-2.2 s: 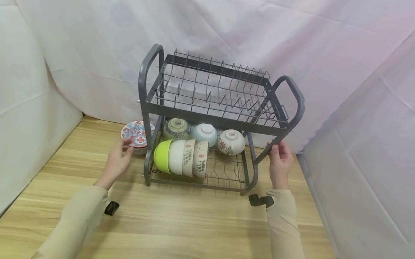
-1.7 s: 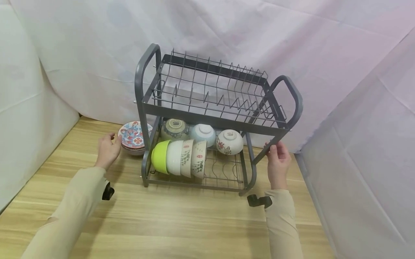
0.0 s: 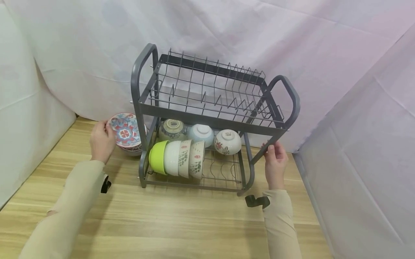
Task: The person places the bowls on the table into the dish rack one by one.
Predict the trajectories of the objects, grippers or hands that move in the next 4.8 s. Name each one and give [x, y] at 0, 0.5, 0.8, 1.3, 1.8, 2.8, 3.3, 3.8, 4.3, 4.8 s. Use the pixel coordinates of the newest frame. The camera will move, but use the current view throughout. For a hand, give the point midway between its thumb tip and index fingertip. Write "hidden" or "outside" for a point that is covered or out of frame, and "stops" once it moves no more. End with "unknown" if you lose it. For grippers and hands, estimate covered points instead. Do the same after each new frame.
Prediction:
blue and red patterned bowl: [125, 130] [115, 144] [118, 163] [134, 188] [165, 209] [187, 216] [192, 215] [221, 195] [228, 170] [218, 162]
left hand: [105, 123] [91, 137] [92, 153] [112, 174] [151, 190] [176, 197] [178, 190] [142, 162] stops
right hand: [270, 143] [271, 142] [271, 142] [271, 142] [272, 144] [186, 248] [193, 248] [223, 211] [236, 178] [225, 166]

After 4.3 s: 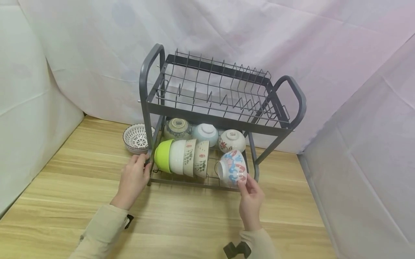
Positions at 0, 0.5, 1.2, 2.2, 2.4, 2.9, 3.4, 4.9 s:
blue and red patterned bowl: [232, 169] [223, 162] [218, 161] [212, 160] stops
left hand: [147, 162] [147, 163] [146, 163] [147, 163] [147, 163] [146, 163] [147, 163] [125, 131]
right hand: [241, 178] [229, 166] [221, 166] [212, 169] [212, 169] [238, 167] [282, 144] [274, 143]

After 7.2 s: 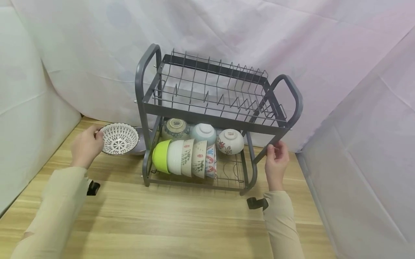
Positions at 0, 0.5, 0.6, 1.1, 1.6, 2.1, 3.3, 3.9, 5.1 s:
white bowl with black pattern: [119, 139] [116, 161] [118, 166] [136, 188] [164, 197] [184, 203] [192, 213] [212, 203] [229, 165]
left hand: [98, 130] [97, 149] [100, 154] [123, 171] [154, 180] [176, 184] [191, 192] [158, 161] [148, 159]
right hand: [272, 143] [272, 144] [273, 144] [272, 144] [272, 144] [271, 145] [200, 236] [212, 227] [237, 168]

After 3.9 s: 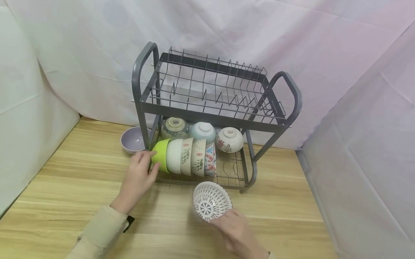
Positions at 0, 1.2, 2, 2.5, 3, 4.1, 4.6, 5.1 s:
white bowl with black pattern: [211, 202] [229, 163] [224, 161] stops
left hand: [157, 161] [147, 159] stops
right hand: [212, 226] [236, 166] [226, 166] [222, 168] [230, 166] [273, 137] stops

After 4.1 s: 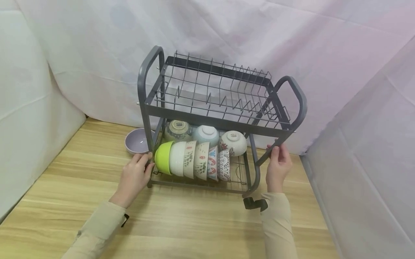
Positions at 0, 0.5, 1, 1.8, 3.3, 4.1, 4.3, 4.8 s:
purple bowl: [139, 142] [139, 142] [138, 142] [131, 145] [170, 207] [195, 216] [211, 207] [250, 179]
left hand: [150, 160] [128, 139] [122, 141] [112, 140] [159, 188] [184, 191] [173, 180] [146, 162]
right hand: [277, 142] [277, 143] [276, 143] [277, 143] [247, 179] [199, 242] [214, 232] [257, 193]

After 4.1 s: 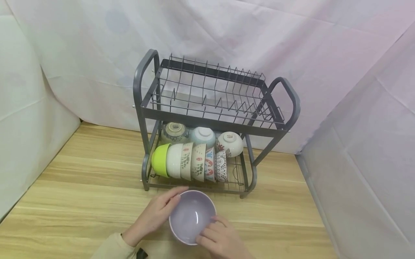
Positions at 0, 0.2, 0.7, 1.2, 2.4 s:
purple bowl: [193, 217] [209, 207] [247, 179] [243, 169] hidden
left hand: [182, 192] [170, 182] [142, 165] [144, 167] unknown
right hand: [198, 243] [212, 233] [254, 193] [249, 174] unknown

